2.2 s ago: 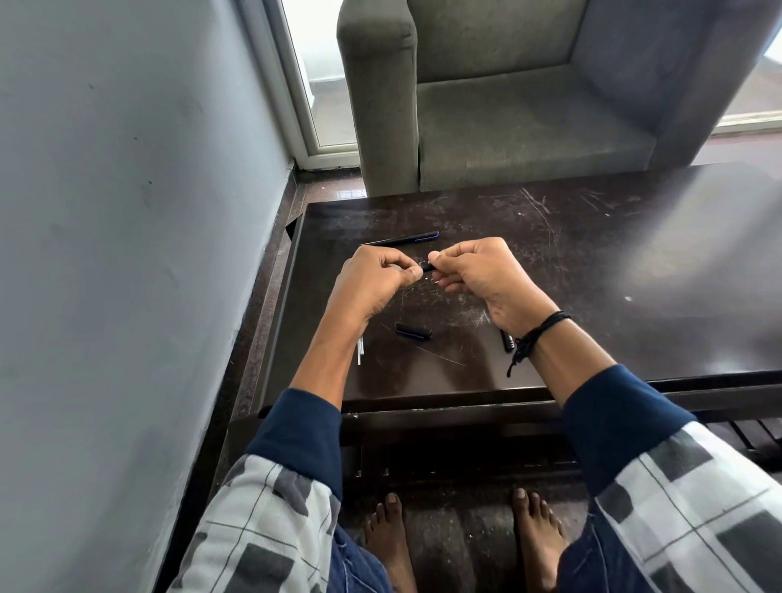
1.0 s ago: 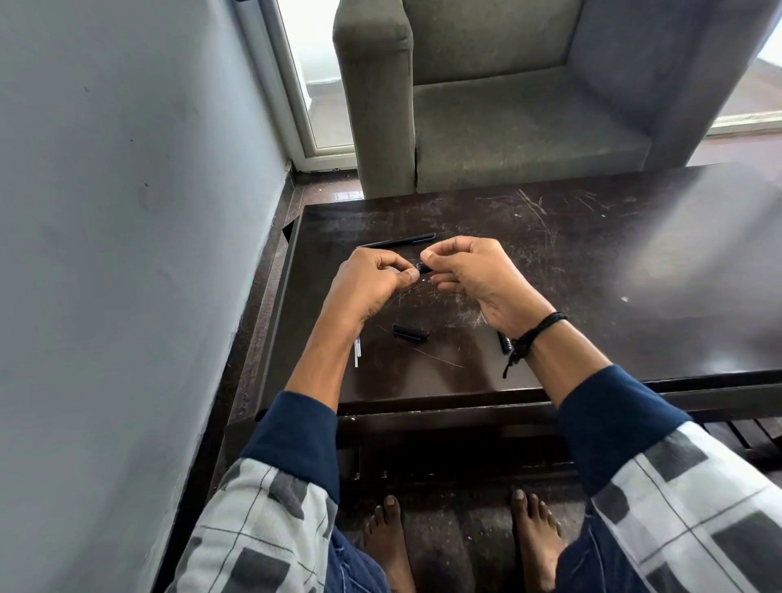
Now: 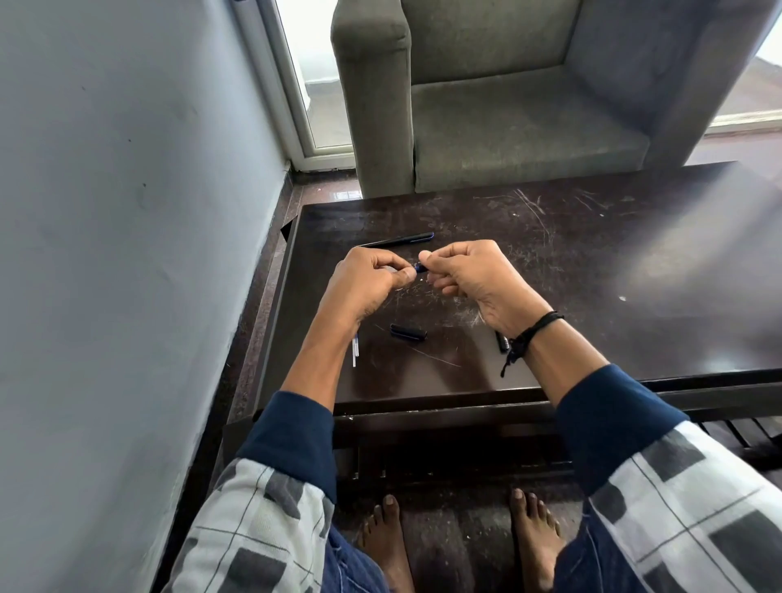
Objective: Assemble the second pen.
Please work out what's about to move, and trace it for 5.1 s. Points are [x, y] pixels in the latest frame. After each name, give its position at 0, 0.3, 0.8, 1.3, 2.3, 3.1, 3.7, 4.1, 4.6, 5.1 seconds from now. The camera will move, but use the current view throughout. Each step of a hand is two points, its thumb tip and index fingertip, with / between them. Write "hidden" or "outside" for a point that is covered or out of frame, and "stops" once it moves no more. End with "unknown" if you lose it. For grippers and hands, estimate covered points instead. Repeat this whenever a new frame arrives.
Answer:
blue and black pen tip section: [420, 268] [420, 268] [426, 269] [463, 264] [449, 320] stops
blue ink refill: hidden hidden hidden [414, 256] [424, 251] [449, 235] [508, 257] [530, 313] [501, 309] [501, 309]
left hand: [415, 273]/[417, 272] [414, 275]/[418, 272] [408, 273]/[421, 269] [389, 264]/[408, 261] [400, 263]/[420, 259] [409, 265]/[427, 266] [405, 263]/[419, 262] [398, 262]/[408, 266] [383, 258]/[394, 259] [343, 253]/[353, 254]
right hand: [419, 256]/[425, 267] [422, 266]/[425, 263] [434, 267]/[434, 263] [470, 259]/[472, 243] [418, 264]/[422, 265] [442, 237]/[441, 241] [501, 256]/[509, 255] [527, 303]/[540, 298] [484, 286]/[484, 285] [387, 314]/[375, 317]

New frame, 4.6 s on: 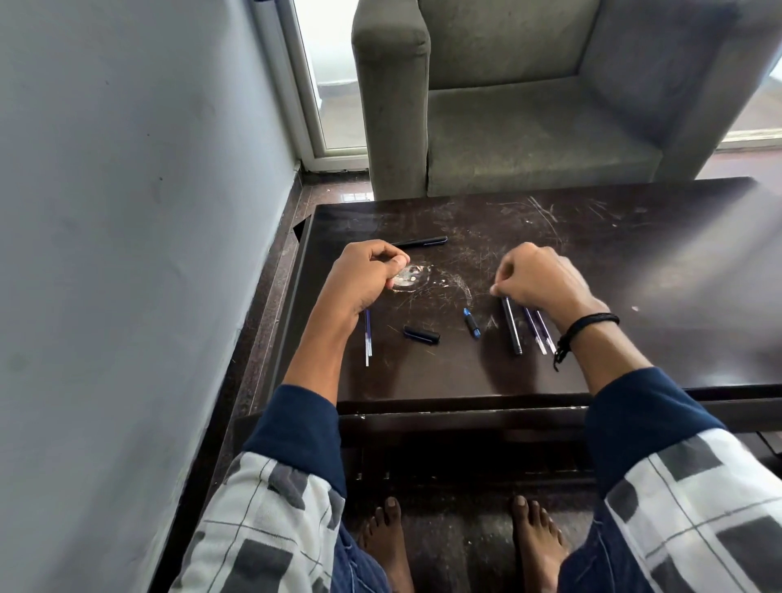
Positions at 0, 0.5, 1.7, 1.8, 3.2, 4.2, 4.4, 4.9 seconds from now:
blue ink refill: [369, 330] [369, 330] [365, 334] [366, 335] [413, 260] [405, 268] stops
left hand: [401, 259]/[412, 261] [361, 253]/[371, 254] [362, 250]/[374, 252] [362, 251]/[372, 251] [385, 274]/[397, 274] [395, 286]/[397, 279] [396, 284]/[400, 278] [387, 280]/[394, 280]
right hand: [499, 291]/[499, 290] [402, 315]/[390, 318] [390, 332]/[374, 340] [383, 335]/[377, 340] [437, 265]/[417, 257] [417, 271]/[399, 257] [417, 273]/[399, 259] [471, 293]/[467, 291]

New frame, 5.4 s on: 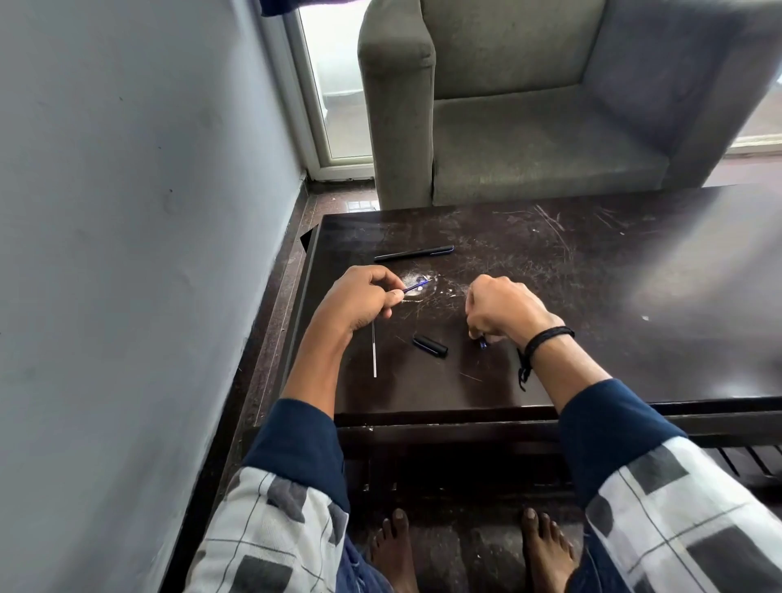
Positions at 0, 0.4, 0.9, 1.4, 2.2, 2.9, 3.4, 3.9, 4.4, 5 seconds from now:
blue and black pen tip section: [481, 339] [458, 277] [442, 278] [433, 279] [427, 282] [427, 282] [431, 282] stops
right hand: [484, 329]/[475, 319] [464, 269]/[463, 266] [450, 271]/[447, 268] [439, 276]/[442, 269] [427, 284]/[431, 278] [425, 270]/[435, 276] [427, 275]/[436, 283] stops

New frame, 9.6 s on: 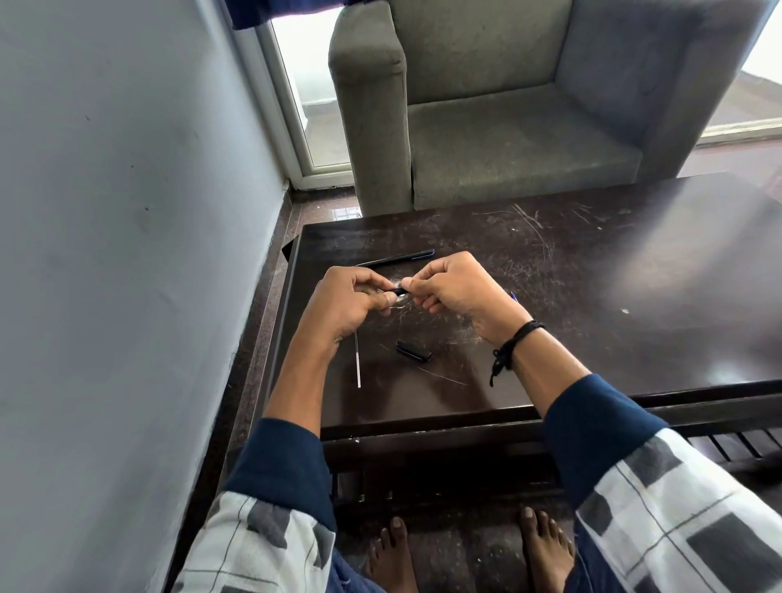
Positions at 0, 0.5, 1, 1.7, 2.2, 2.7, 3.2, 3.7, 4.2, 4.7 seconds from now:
black pen barrel: [391, 291] [391, 290] [392, 290] [391, 290] [394, 282] [398, 278] [377, 273] [380, 274] [386, 276] [387, 278]
blue and black pen tip section: [401, 291] [400, 289] [403, 288] [402, 289] [405, 279] [415, 272] [405, 261] [407, 263] [410, 266] [410, 271]
black pen cap: [413, 352] [413, 352] [413, 352] [413, 352] [413, 352] [413, 352] [413, 352] [413, 345] [431, 262] [422, 268]
left hand: [392, 303]/[393, 293] [391, 301]/[391, 294] [392, 301]/[395, 293] [397, 300]/[400, 290] [399, 289]/[401, 282] [397, 283]/[399, 277] [383, 276]/[386, 278] [383, 279]/[383, 280] stops
right hand: [401, 281]/[410, 294] [406, 280]/[408, 291] [405, 278]/[413, 296] [405, 279]/[411, 294] [409, 276]/[411, 282] [416, 266]/[419, 276] [409, 335]/[419, 322] [419, 354]/[402, 336] [442, 264]/[436, 261] [431, 267]/[425, 264]

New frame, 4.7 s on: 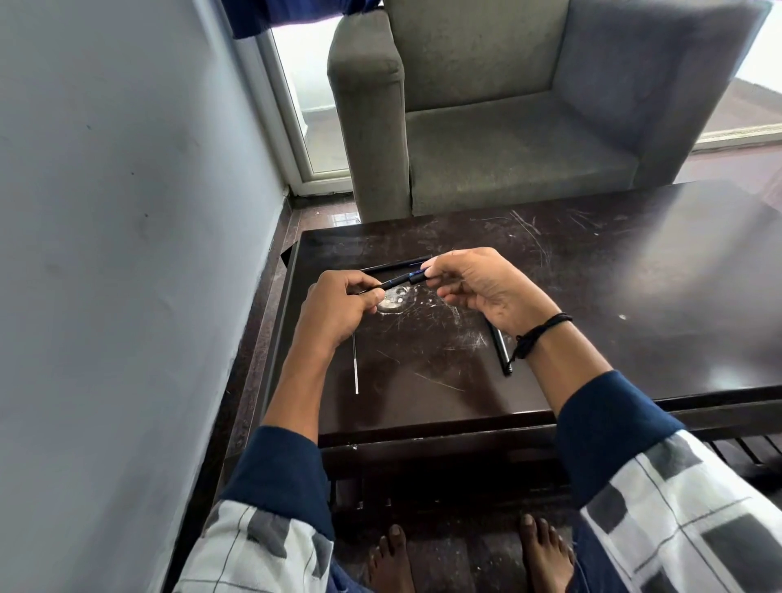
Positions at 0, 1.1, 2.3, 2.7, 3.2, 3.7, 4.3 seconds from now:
black pen barrel: [385, 285] [387, 288] [390, 290] [399, 291] [401, 286] [403, 277] [416, 284]
black pen cap: [419, 275] [425, 266] [411, 287] [423, 285] [438, 276] [452, 260] [451, 274]
left hand: [383, 290]/[385, 291] [389, 295]/[390, 295] [401, 296]/[401, 288] [406, 288]/[406, 275] [399, 291]/[399, 286] [392, 294]/[387, 281] [373, 298]/[371, 283]
right hand: [428, 274]/[422, 271] [432, 266]/[428, 261] [410, 278]/[411, 286] [420, 279]/[417, 288] [437, 272]/[438, 272] [449, 253]/[455, 258] [461, 280]/[453, 283]

